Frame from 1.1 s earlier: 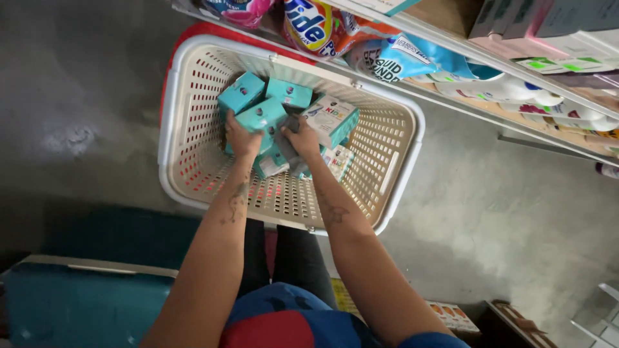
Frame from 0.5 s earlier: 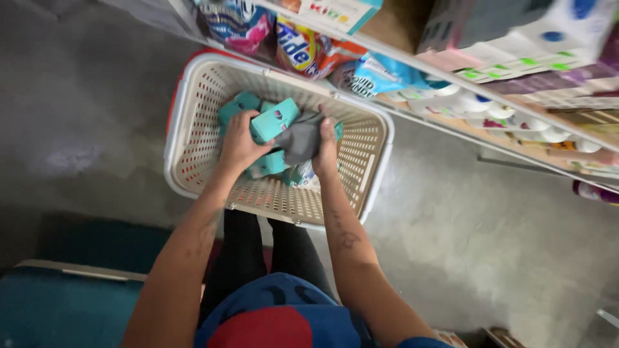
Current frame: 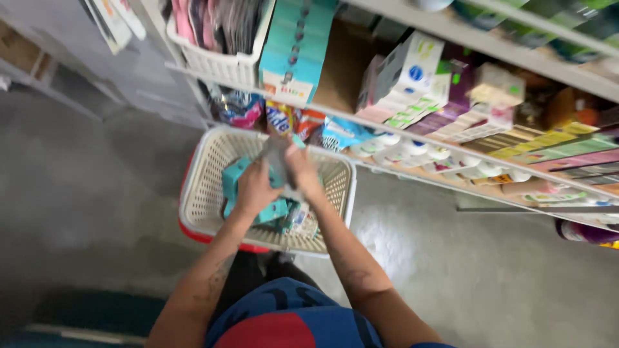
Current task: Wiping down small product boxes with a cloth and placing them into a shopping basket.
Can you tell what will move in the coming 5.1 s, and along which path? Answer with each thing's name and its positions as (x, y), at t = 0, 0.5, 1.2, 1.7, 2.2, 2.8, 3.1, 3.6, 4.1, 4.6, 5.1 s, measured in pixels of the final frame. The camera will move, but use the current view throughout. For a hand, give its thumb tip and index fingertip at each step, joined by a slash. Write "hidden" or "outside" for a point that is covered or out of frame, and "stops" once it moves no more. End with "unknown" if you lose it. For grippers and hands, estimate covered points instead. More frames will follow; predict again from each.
teal and white Kids box: (280, 162) (276, 150) (277, 139) (318, 124) (317, 128) (304, 106) (329, 120) (331, 27) (312, 19) (313, 28) hidden
gray cloth: (279, 161) (300, 134) (318, 134) (369, 117) (357, 84) (333, 126) (359, 173) (337, 91) (332, 67) (333, 72) (338, 75)
left hand: (281, 183)/(271, 153) (283, 169)/(272, 138) (273, 110)/(268, 109) (317, 132)/(297, 100) (316, 120)/(297, 97) (293, 102)/(278, 87) (310, 116)/(299, 84) (306, 61)/(288, 26) (303, 20)/outside (303, 21)/outside (309, 50)/(285, 16)
right hand: (306, 143)/(299, 140) (301, 131)/(298, 127) (283, 143)/(291, 117) (385, 112)/(384, 107) (347, 96)/(352, 80) (342, 117)/(350, 110) (337, 141)/(347, 114) (338, 54)/(368, 33) (329, 30)/(344, 8) (326, 34)/(332, 19) (334, 61)/(355, 38)

